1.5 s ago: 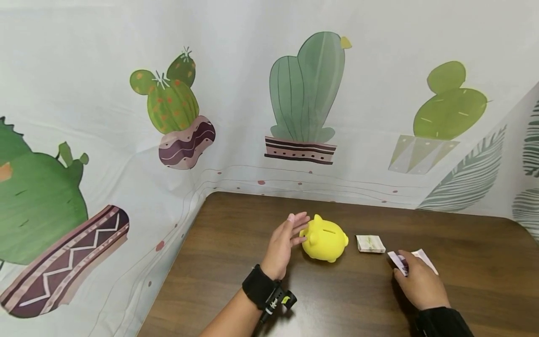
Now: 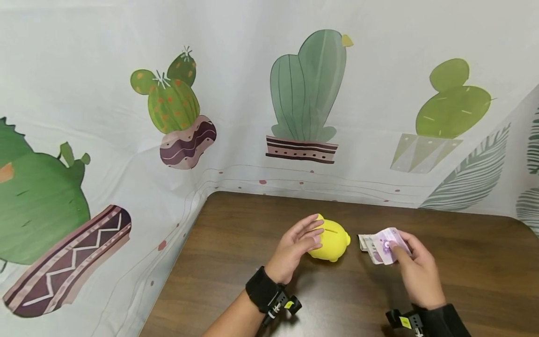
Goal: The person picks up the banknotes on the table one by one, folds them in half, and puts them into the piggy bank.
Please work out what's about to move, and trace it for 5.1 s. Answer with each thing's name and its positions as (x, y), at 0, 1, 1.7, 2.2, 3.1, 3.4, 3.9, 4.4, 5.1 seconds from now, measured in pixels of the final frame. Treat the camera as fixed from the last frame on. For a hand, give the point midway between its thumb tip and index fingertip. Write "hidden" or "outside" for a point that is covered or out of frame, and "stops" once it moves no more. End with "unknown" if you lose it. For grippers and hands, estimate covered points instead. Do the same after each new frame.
purple banknote: (387, 246) (344, 249) (334, 247) (325, 252) (331, 251) (335, 247) (338, 248) (333, 241) (331, 241)
left hand: (314, 227) (327, 245) (324, 245) (321, 241) (318, 235) (316, 233) (328, 249) (322, 242) (322, 242)
right hand: (385, 237) (346, 235) (344, 230) (329, 243) (332, 243) (334, 241) (337, 239) (338, 240) (330, 245)

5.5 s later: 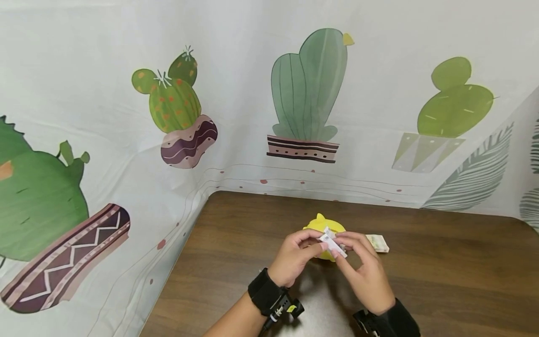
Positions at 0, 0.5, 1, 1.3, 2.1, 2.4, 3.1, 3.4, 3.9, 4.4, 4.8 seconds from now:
purple banknote: (332, 242) (332, 245) (329, 245) (328, 247) (329, 248) (329, 248) (337, 247) (338, 248) (338, 247) (347, 231) (348, 228)
right hand: (329, 248) (328, 250) (329, 252) (327, 252) (329, 247) (329, 249) (336, 245) (336, 245) (332, 247) (343, 232) (343, 228)

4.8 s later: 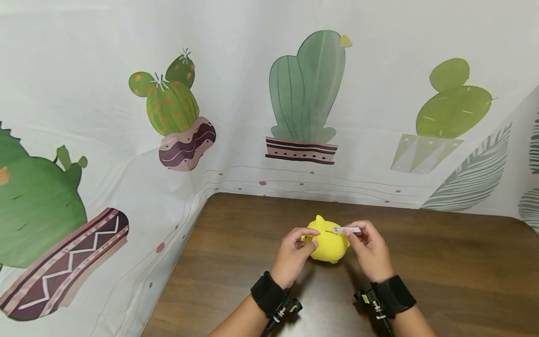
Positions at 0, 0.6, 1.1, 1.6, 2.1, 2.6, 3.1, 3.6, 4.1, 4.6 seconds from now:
purple banknote: (347, 229) (343, 231) (336, 231) hidden hidden hidden hidden hidden hidden hidden
right hand: (343, 229) (338, 232) (331, 230) (326, 226) (322, 228) (325, 236) (326, 243) (328, 241) (335, 237) (355, 233)

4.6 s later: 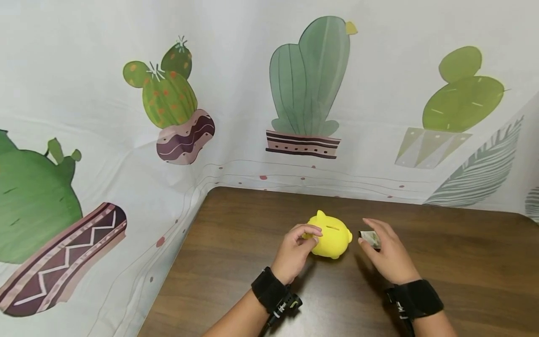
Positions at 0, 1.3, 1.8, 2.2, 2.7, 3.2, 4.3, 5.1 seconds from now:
pale green banknote: (371, 239) (369, 239) (370, 243) (372, 244) (376, 239) (375, 238) (356, 244) (342, 254)
left hand: (316, 237) (316, 237) (316, 237) (316, 236) (316, 235) (314, 233) (322, 235) (329, 251)
right hand: (357, 229) (360, 240) (366, 244) (366, 244) (372, 240) (370, 232) (349, 235) (335, 243)

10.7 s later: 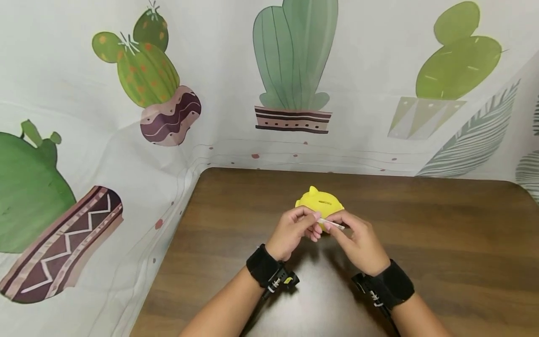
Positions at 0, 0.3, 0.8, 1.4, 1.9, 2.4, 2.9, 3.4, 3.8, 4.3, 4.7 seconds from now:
pale green banknote: (331, 224) (331, 223) (330, 223) (331, 222) (331, 220) (337, 212) (339, 207) (338, 204) (335, 203) (332, 203) (329, 203)
right hand: (321, 226) (321, 225) (322, 223) (324, 223) (327, 222) (331, 213) (334, 206) (333, 204) (330, 204) (327, 205) (325, 205)

